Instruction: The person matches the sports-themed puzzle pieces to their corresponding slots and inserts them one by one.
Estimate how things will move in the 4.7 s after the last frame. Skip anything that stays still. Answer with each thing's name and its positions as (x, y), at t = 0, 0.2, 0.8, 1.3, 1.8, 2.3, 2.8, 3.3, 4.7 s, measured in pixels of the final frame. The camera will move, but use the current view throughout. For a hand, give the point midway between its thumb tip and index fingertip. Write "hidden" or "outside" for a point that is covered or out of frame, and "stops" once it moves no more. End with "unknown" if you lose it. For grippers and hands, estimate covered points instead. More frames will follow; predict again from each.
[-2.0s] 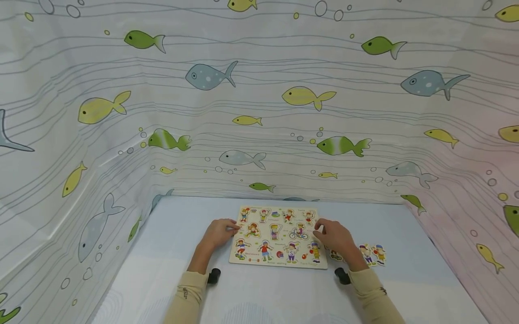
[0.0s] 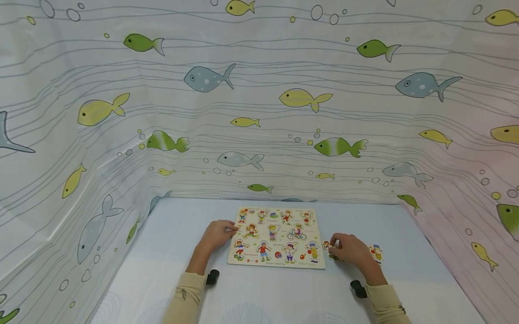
skateboarding child puzzle piece: (332, 250) (332, 250) (331, 249) (330, 248) (328, 245) (320, 245) (310, 244) (304, 245) (282, 247)
right hand: (327, 251) (327, 251) (327, 250) (327, 249) (324, 246) (317, 246) (306, 244) (300, 245) (276, 247)

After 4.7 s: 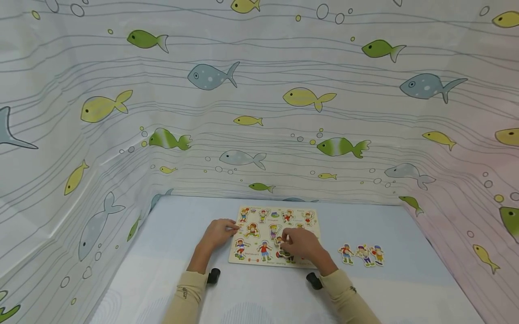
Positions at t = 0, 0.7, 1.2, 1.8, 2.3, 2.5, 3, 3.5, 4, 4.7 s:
skateboarding child puzzle piece: (283, 247) (272, 248) (264, 247) (252, 248) (243, 248) stops
right hand: (277, 246) (268, 247) (259, 247) (247, 247) (240, 248) stops

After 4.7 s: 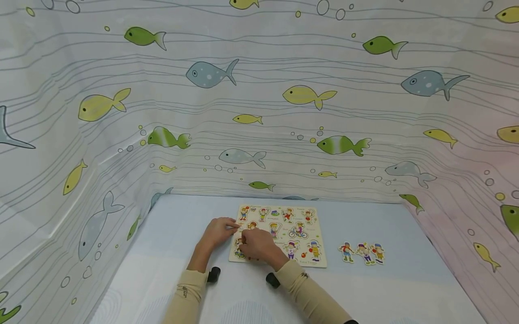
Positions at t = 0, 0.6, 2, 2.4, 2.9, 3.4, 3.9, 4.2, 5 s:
right hand: (237, 247) (238, 245) (256, 240) (261, 240) (268, 240) (274, 240) (281, 241) (285, 240) (292, 240)

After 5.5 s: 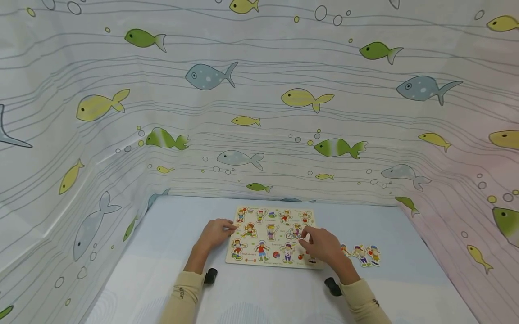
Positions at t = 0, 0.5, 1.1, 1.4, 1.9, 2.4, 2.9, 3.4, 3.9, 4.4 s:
right hand: (296, 243) (304, 243) (314, 244) (321, 245) (331, 248) (337, 253) (339, 255) (340, 256) (339, 254) (336, 251)

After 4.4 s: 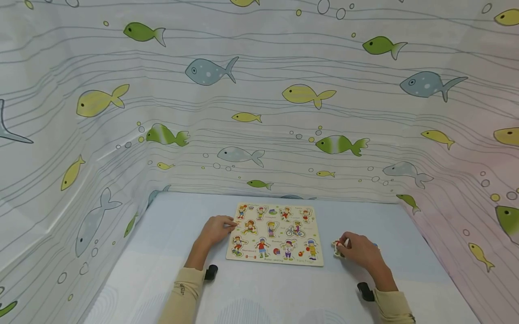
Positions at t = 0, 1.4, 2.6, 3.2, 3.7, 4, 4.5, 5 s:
red-shirted, blue-helmeted skater puzzle piece: (338, 248) (312, 240) (292, 239) (283, 239) (276, 240) (272, 241) (266, 245) (263, 247)
right hand: (336, 249) (309, 240) (288, 239) (278, 239) (271, 240) (267, 241) (262, 245) (258, 249)

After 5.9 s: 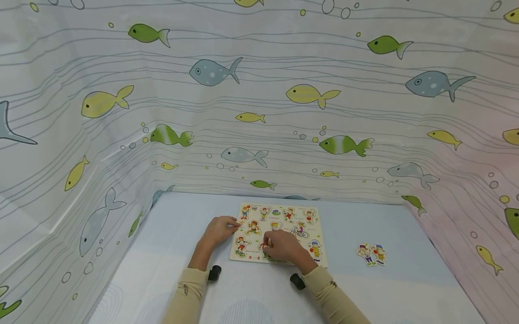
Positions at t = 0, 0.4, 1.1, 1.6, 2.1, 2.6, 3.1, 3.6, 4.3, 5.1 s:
right hand: (260, 250) (260, 250) (264, 245) (271, 241) (281, 238) (293, 237) (312, 237) (328, 238) (350, 243) (362, 252)

